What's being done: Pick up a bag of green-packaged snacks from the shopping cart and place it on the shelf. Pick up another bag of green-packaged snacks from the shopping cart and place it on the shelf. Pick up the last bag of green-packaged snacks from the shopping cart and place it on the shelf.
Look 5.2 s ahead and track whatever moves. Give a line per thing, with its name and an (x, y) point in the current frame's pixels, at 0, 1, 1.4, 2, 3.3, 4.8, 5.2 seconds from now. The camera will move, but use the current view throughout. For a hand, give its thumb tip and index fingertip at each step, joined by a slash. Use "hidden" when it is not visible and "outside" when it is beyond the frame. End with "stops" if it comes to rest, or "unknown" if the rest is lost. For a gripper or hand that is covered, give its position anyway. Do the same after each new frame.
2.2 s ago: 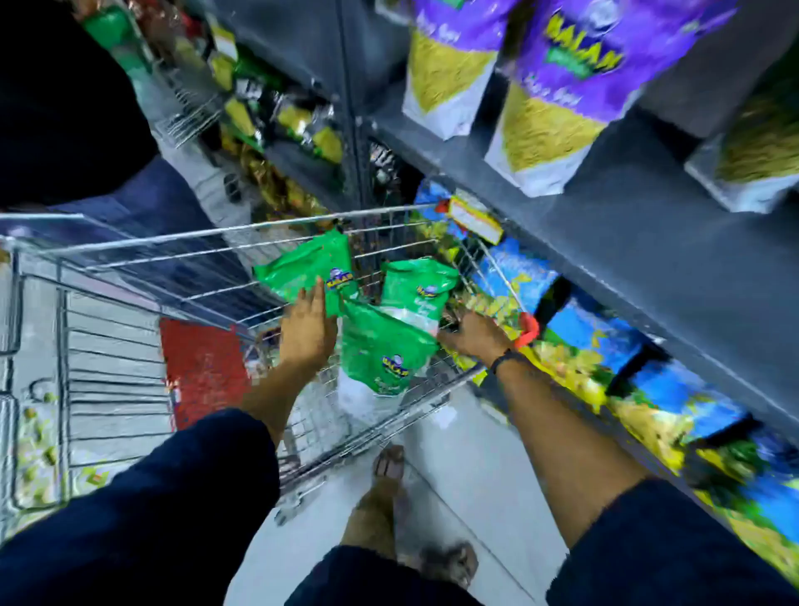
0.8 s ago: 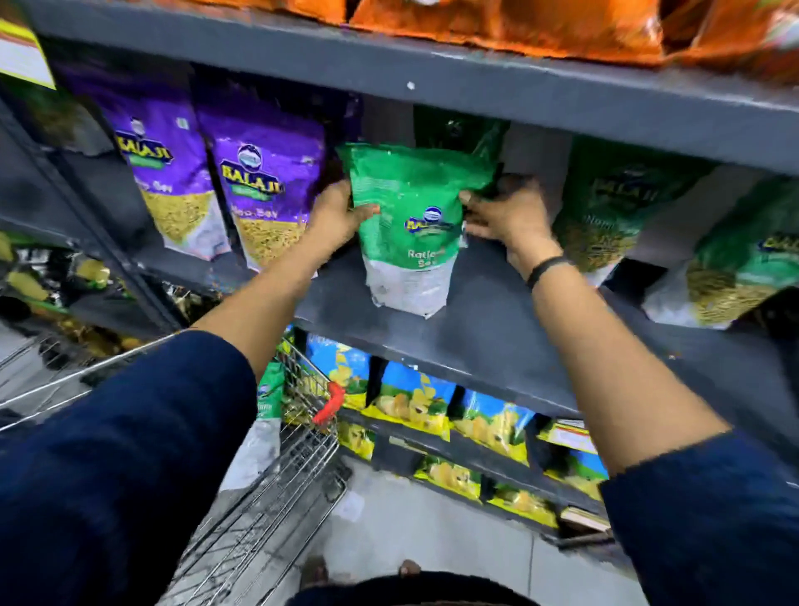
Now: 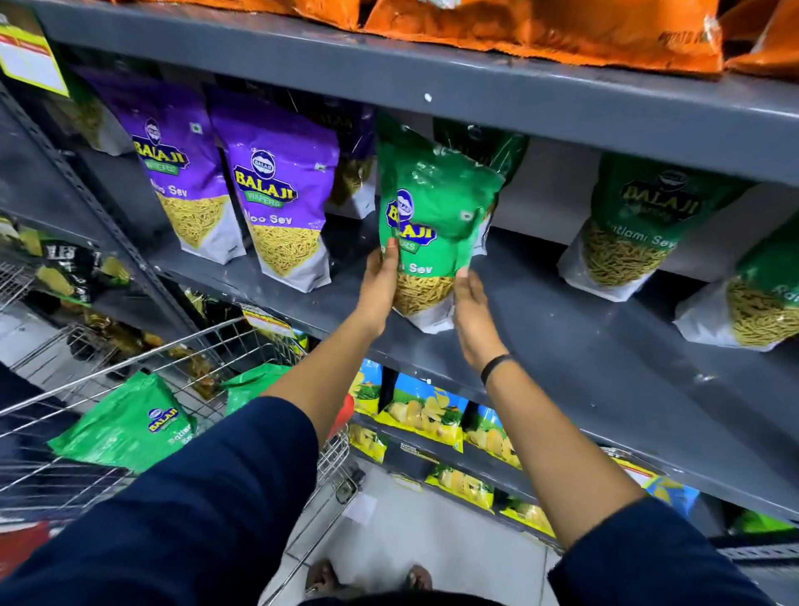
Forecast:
green Balaji snack bag: (431, 225) (414, 218) stops
green Balaji snack bag: (253, 386) (232, 410) (243, 414) (157, 380) (629, 276) stops
left hand: (395, 240)/(398, 246) (216, 444)/(216, 451) (243, 431)/(238, 442) (143, 428)/(136, 427) (555, 266)/(544, 273) (185, 390)/(199, 389) (82, 470)/(74, 463)
right hand: (454, 267)/(450, 264) (263, 423)/(270, 430) (238, 431)/(260, 426) (190, 427)/(225, 396) (611, 361)/(628, 353) (301, 334)/(312, 331) (130, 411)/(145, 397)

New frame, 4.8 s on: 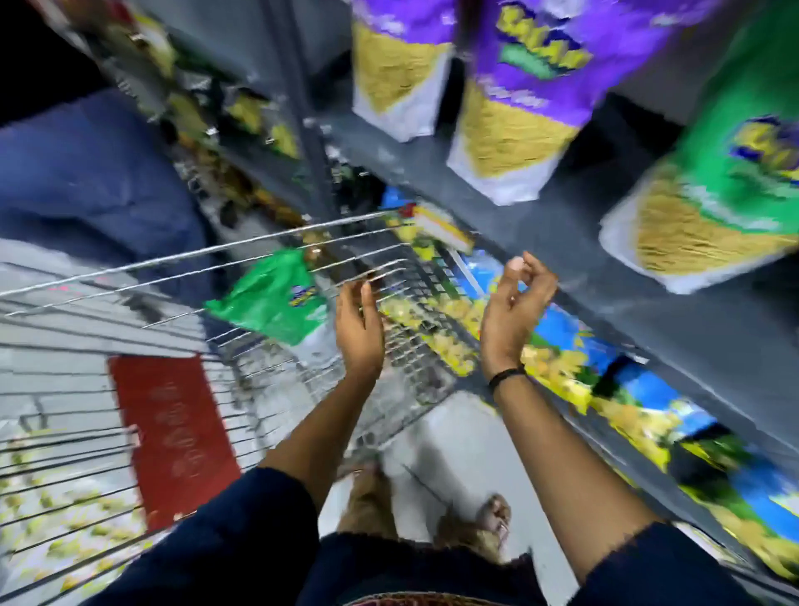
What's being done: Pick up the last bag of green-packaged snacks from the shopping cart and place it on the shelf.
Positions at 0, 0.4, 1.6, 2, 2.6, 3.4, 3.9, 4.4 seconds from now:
green Balaji snack bag: (280, 302) (295, 307) outside outside outside outside outside outside
left hand: (365, 288)/(371, 288) (239, 325)/(232, 317) outside outside outside outside outside outside
right hand: (516, 264)/(517, 260) (283, 282)/(294, 271) outside outside outside outside outside outside

